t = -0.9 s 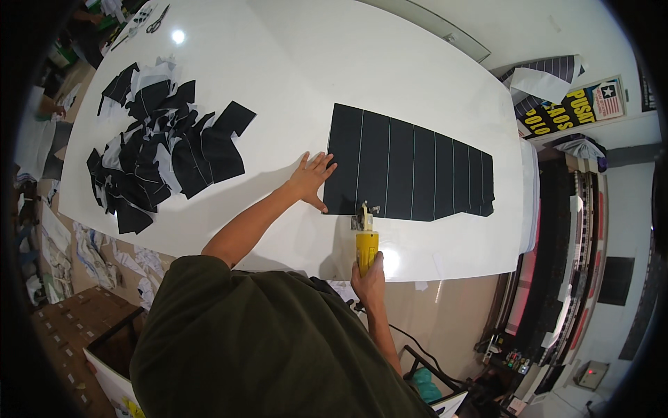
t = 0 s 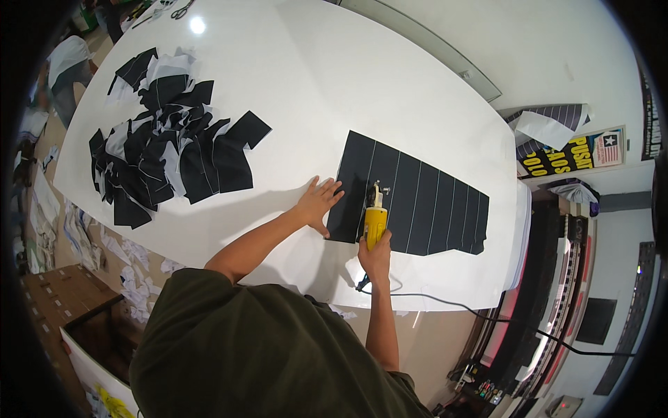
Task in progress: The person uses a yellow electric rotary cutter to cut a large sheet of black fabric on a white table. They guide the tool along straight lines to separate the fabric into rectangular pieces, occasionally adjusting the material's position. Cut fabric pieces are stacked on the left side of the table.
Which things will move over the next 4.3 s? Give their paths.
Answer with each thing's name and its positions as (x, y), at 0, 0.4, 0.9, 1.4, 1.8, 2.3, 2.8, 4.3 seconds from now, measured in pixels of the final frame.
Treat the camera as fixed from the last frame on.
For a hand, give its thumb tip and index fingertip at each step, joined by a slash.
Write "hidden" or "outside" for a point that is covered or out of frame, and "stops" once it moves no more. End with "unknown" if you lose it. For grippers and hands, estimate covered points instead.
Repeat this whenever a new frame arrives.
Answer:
yellow electric rotary cutter: (376, 219) (381, 191) (385, 169) (397, 150) (428, 224) (407, 268) (362, 284) (344, 279)
rectangular black fabric strip: hidden hidden (349, 185) (332, 173) (242, 167) stops
right hand: (364, 239)/(380, 233) (370, 210)/(386, 206) (374, 186)/(392, 182) (389, 162)/(406, 162) (418, 235)/(428, 233) (398, 282)/(408, 276) (353, 304)/(371, 291) (317, 276)/(337, 271)

